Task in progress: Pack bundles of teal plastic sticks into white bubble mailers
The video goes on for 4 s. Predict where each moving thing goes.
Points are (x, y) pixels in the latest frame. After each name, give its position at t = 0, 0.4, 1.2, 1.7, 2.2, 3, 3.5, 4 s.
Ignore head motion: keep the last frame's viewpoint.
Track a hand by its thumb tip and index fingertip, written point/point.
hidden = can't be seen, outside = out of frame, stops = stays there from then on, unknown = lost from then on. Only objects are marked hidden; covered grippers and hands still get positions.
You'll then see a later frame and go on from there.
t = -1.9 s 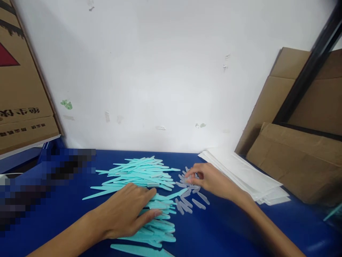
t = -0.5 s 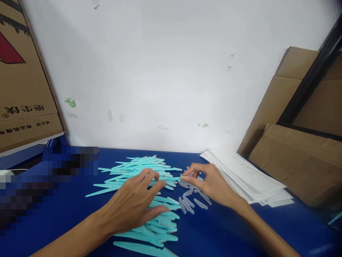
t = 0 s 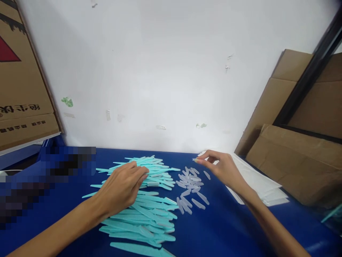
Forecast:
left hand: (145, 177)/(148, 179) (146, 183)/(142, 189) (121, 191)/(125, 188) (127, 188)/(142, 177) (127, 186)/(141, 178) (126, 183)/(137, 176) (125, 179)/(139, 169) (127, 181)/(140, 173)
right hand: (195, 161)/(195, 164) (188, 174)/(186, 174) (162, 214)/(156, 209) (161, 215)/(155, 209) (162, 215)/(154, 211) (163, 211)/(157, 211) (169, 194)/(163, 184) (171, 186)/(165, 176)

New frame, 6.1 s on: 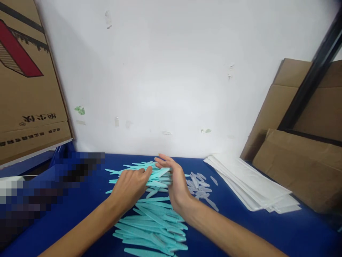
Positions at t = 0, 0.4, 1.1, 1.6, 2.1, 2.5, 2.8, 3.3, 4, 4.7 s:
bundle of teal plastic sticks: (149, 178) (148, 181) (145, 185) (150, 189) (153, 195) (152, 195) (151, 192) (148, 188) (150, 197) (148, 196)
clear plastic cap: hidden hidden hidden hidden (177, 191) (179, 189) (184, 184) hidden hidden hidden
left hand: (140, 180)/(147, 174) (141, 185)/(147, 176) (140, 187)/(142, 182) (144, 192)/(150, 187) (151, 200)/(160, 186) (153, 202)/(159, 188) (147, 198)/(154, 187) (147, 194)/(154, 183) (141, 201)/(159, 190) (141, 198)/(156, 189)
right hand: (166, 162)/(161, 154) (161, 163)/(150, 160) (186, 178)/(182, 176) (180, 194)/(176, 169) (174, 198)/(170, 189) (175, 194)/(173, 190) (188, 181)/(184, 182) (189, 181)/(183, 172) (189, 183)/(184, 182) (194, 178)/(191, 174)

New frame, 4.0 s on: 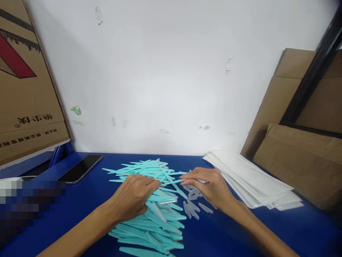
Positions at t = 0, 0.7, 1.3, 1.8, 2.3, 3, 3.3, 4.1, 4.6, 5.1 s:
bundle of teal plastic sticks: (146, 196) (144, 195) (147, 196) (145, 192) (141, 182) (144, 187) (141, 184) (147, 195) (149, 200) (143, 187)
clear plastic cap: (182, 180) (188, 175) hidden hidden hidden hidden hidden hidden hidden hidden
clear plastic cap: hidden hidden hidden (188, 181) (196, 164) (180, 174) (196, 158) hidden hidden hidden
clear plastic cap: hidden hidden hidden hidden hidden hidden hidden hidden (171, 195) (192, 172)
left hand: (137, 200)/(156, 189) (138, 197)/(152, 188) (141, 199)/(153, 191) (143, 196)/(152, 189) (140, 182)/(145, 179) (137, 191)/(156, 172) (136, 185)/(148, 177) (142, 187)/(153, 190) (147, 192)/(158, 194) (133, 187)/(150, 180)
right hand: (185, 182)/(180, 181) (191, 176)/(188, 172) (177, 198)/(168, 191) (193, 180)/(183, 182) (201, 162)/(199, 167) (184, 177)/(177, 179) (198, 162)/(192, 164) (190, 185)/(179, 178) (185, 200)/(172, 194) (196, 171)/(191, 170)

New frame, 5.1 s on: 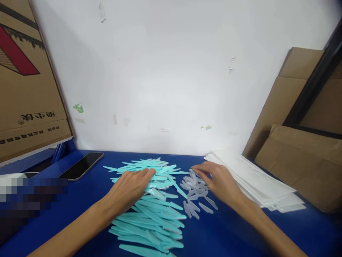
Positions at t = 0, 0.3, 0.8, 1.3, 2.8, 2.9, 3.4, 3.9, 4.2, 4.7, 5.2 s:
bundle of teal plastic sticks: (144, 186) (145, 192) (150, 199) (142, 184) (147, 196) (146, 196) (144, 183) (143, 194) (149, 208) (145, 199) (147, 202)
clear plastic cap: hidden hidden (172, 189) (193, 166) hidden hidden hidden hidden hidden hidden hidden
clear plastic cap: hidden hidden hidden hidden hidden hidden hidden hidden (174, 187) (189, 179) hidden
left hand: (133, 186)/(150, 179) (136, 194)/(153, 183) (145, 202)/(160, 191) (140, 186)/(149, 179) (140, 200)/(155, 191) (138, 198)/(154, 189) (161, 182)/(153, 189) (165, 198)/(162, 194) (177, 222)/(164, 215) (162, 205)/(144, 208) (168, 204)/(167, 211)
right hand: (197, 171)/(191, 170) (193, 177)/(188, 170) (186, 189)/(174, 189) (201, 169)/(195, 167) (200, 184)/(192, 183) (204, 180)/(196, 180) (195, 174)/(192, 176) (192, 185)/(186, 175) (175, 198)/(171, 197) (192, 178)/(191, 178) (182, 188)/(175, 185)

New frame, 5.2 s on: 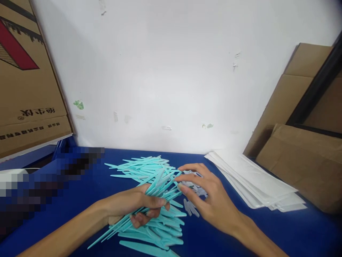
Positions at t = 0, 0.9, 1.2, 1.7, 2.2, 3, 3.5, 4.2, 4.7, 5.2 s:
bundle of teal plastic sticks: (148, 199) (150, 201) (152, 201) (151, 204) (151, 203) (154, 207) (154, 205) (153, 204) stops
clear plastic cap: hidden hidden hidden hidden hidden hidden hidden hidden (175, 182) (192, 171)
left hand: (168, 202)/(167, 208) (172, 214)/(165, 207) (172, 215)/(165, 209) (175, 216)/(162, 215) (177, 211)/(168, 213) (179, 215)/(172, 216) (180, 211)/(169, 214) (176, 208)/(171, 206) (176, 209)/(173, 203) (172, 212)/(167, 210)
right hand: (183, 187)/(176, 183) (167, 201)/(166, 198) (166, 202)/(168, 198) (163, 200)/(164, 202) (171, 193)/(169, 193) (176, 191)/(173, 194) (166, 203)/(167, 198) (197, 168)/(197, 170) (182, 192)/(177, 189) (195, 171)/(193, 170)

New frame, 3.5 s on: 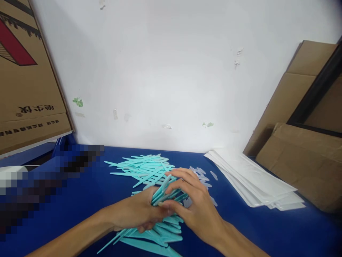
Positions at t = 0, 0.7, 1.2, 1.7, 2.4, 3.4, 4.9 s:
bundle of teal plastic sticks: (153, 203) (152, 201) (151, 203) (150, 201) (147, 197) (150, 199) (150, 189)
clear plastic cap: hidden hidden (175, 180) (192, 169) hidden hidden hidden
left hand: (179, 208)/(168, 212) (175, 206)/(170, 203) (175, 207)/(173, 201) (171, 210)/(166, 208) (163, 202)/(151, 208) (169, 206)/(159, 206) (168, 186)/(161, 189)
right hand: (165, 201)/(166, 196) (197, 166)/(196, 168) (181, 190)/(176, 187) (195, 170)/(192, 168) (166, 186)/(164, 179) (186, 166)/(184, 166) (168, 155)/(170, 156)

